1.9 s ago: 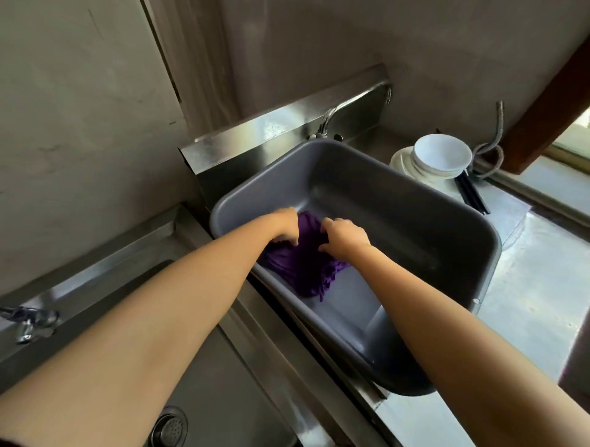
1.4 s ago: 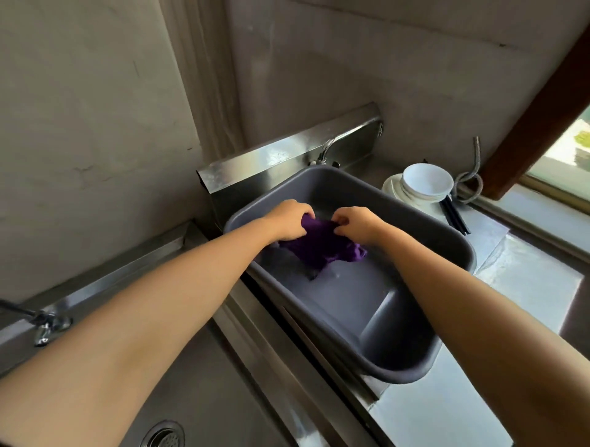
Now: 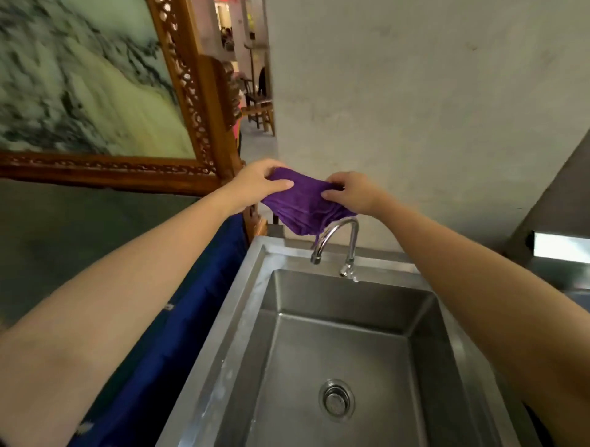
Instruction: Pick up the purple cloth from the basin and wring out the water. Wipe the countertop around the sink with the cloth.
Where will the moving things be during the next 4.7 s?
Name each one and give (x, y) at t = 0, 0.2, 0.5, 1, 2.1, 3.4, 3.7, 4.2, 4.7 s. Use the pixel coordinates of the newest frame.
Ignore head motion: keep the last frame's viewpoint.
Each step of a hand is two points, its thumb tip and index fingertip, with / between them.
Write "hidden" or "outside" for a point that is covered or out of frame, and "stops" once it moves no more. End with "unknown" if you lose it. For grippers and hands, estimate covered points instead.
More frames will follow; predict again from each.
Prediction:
purple cloth: (306, 202) (268, 207) (246, 223) (264, 267) (292, 259) (264, 258) (262, 261) (253, 281) (243, 303)
left hand: (292, 185)/(293, 172) (255, 189)/(256, 178) (236, 207)/(238, 202) (254, 257)/(254, 253) (261, 268)/(251, 254) (254, 271)/(247, 258) (254, 270)/(247, 262) (240, 302)/(233, 295) (228, 339)/(222, 324)
right hand: (324, 193)/(324, 191) (285, 194)/(286, 189) (262, 212)/(264, 207) (277, 257)/(279, 252) (284, 261)/(293, 250) (251, 250)/(247, 241) (247, 249)/(245, 248) (239, 265)/(235, 267) (228, 289)/(225, 288)

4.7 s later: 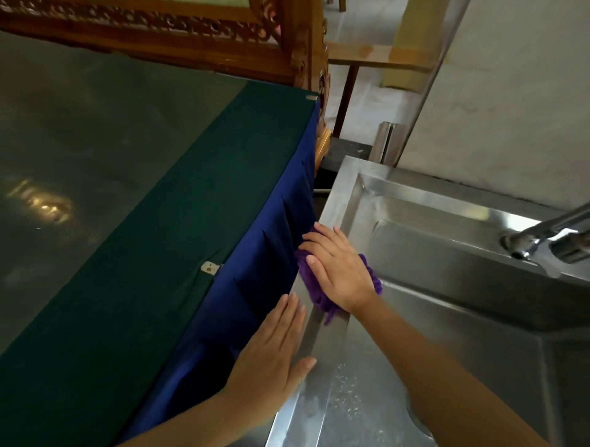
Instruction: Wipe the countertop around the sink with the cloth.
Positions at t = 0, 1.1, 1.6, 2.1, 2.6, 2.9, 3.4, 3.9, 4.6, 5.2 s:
purple cloth: (332, 277) (287, 418) outside outside (292, 443) outside outside (313, 368) (353, 228) (359, 213)
left hand: (313, 346)/(297, 308) outside outside outside outside outside outside outside/(259, 421) (330, 317)/(310, 282) (327, 313)/(307, 287)
right hand: (311, 252)/(301, 244) (265, 401)/(274, 352) outside outside outside/(291, 400) outside outside/(230, 409) (280, 347)/(291, 315) (334, 206)/(338, 194) (342, 192)/(345, 179)

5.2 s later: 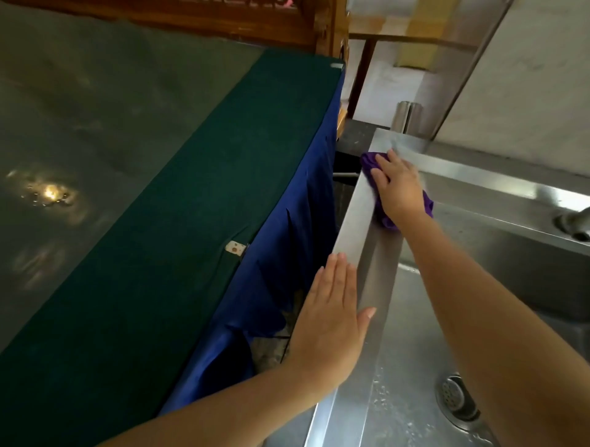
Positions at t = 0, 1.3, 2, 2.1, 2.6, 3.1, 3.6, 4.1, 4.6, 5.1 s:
purple cloth: (395, 191) outside outside outside (360, 291) outside outside outside outside outside
left hand: (368, 298)/(340, 270) outside outside outside/(292, 446) outside/(292, 418) outside outside outside outside outside
right hand: (376, 167)/(379, 154) outside outside outside (341, 262)/(343, 247) outside/(256, 440) outside outside outside outside

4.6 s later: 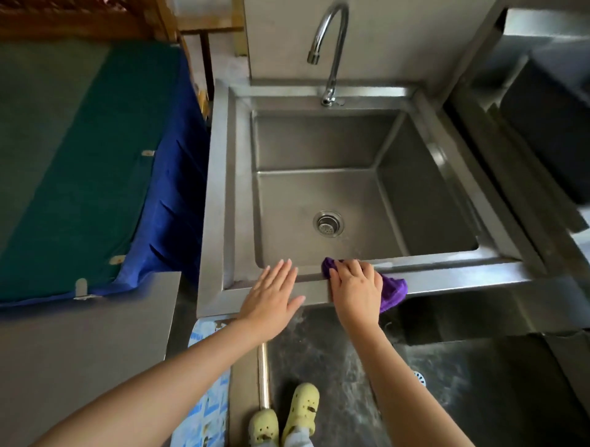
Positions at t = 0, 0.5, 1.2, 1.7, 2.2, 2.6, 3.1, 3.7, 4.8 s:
purple cloth: (367, 283) (348, 294) (415, 289) (412, 276) (487, 278) (425, 276) (486, 281) (496, 254) (484, 206)
left hand: (305, 290)/(295, 258) (321, 278)/(312, 254) (335, 276)/(319, 251) (395, 266)/(386, 246) (404, 271)/(386, 249) (401, 271)/(380, 252) (399, 272)/(380, 253) (479, 271)/(465, 243) (490, 208)/(486, 184)
right hand: (335, 269)/(338, 268) (338, 273)/(348, 265) (415, 265)/(415, 270) (404, 265)/(402, 268) (491, 250)/(489, 258) (422, 262)/(420, 269) (489, 251)/(487, 260) (488, 230)/(485, 226) (501, 207)/(496, 193)

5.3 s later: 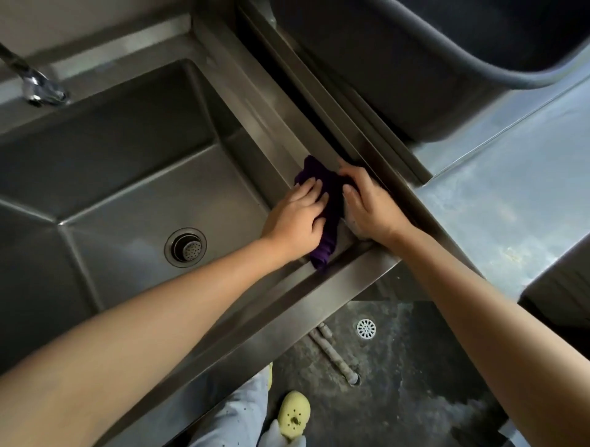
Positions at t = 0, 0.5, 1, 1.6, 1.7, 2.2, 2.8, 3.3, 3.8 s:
purple cloth: (322, 205) (297, 173) (253, 112) (219, 68) (214, 63) (193, 37) (178, 45) (125, 66) (98, 74)
left hand: (324, 214)/(327, 187) (303, 173)/(299, 147) (259, 112)/(250, 89) (222, 65)/(210, 44) (216, 59)/(205, 38) (199, 43)/(191, 25) (181, 46)/(173, 27) (130, 65)/(116, 50) (104, 104)/(76, 75)
right hand: (345, 183)/(339, 167) (314, 190)/(327, 155) (273, 129)/(277, 99) (237, 88)/(241, 58) (233, 81)/(235, 50) (206, 54)/(198, 19) (197, 38)/(194, 20) (200, 54)/(197, 26) (116, 103)/(88, 60)

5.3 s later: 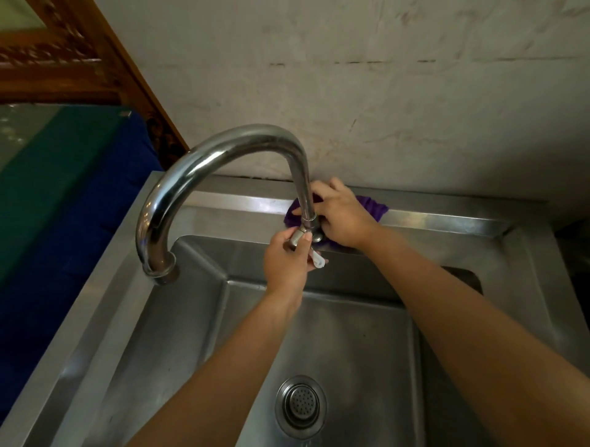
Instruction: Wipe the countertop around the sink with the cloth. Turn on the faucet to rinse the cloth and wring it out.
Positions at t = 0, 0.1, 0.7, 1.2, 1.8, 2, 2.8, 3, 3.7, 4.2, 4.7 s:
purple cloth: (336, 216) (336, 214) (419, 245) (353, 305) (272, 332) (256, 325) (250, 317) (253, 316) (257, 329) (254, 325) (245, 330)
left hand: (305, 233)/(302, 230) (305, 232)/(302, 230) (305, 233)/(304, 231) (297, 271)/(300, 273) (277, 302)/(286, 311) (249, 293)/(265, 303) (232, 293)/(255, 295) (238, 292)/(257, 295) (249, 304)/(252, 301) (230, 314)/(233, 324) (226, 305)/(243, 318)
right hand: (317, 217)/(302, 212) (315, 217)/(302, 215) (411, 239)/(398, 221) (359, 292)/(364, 267) (293, 290)/(303, 282) (323, 247)/(314, 259) (299, 236)/(296, 259) (298, 233)/(295, 258) (269, 326)/(268, 317) (273, 302)/(275, 303) (256, 313)/(255, 308)

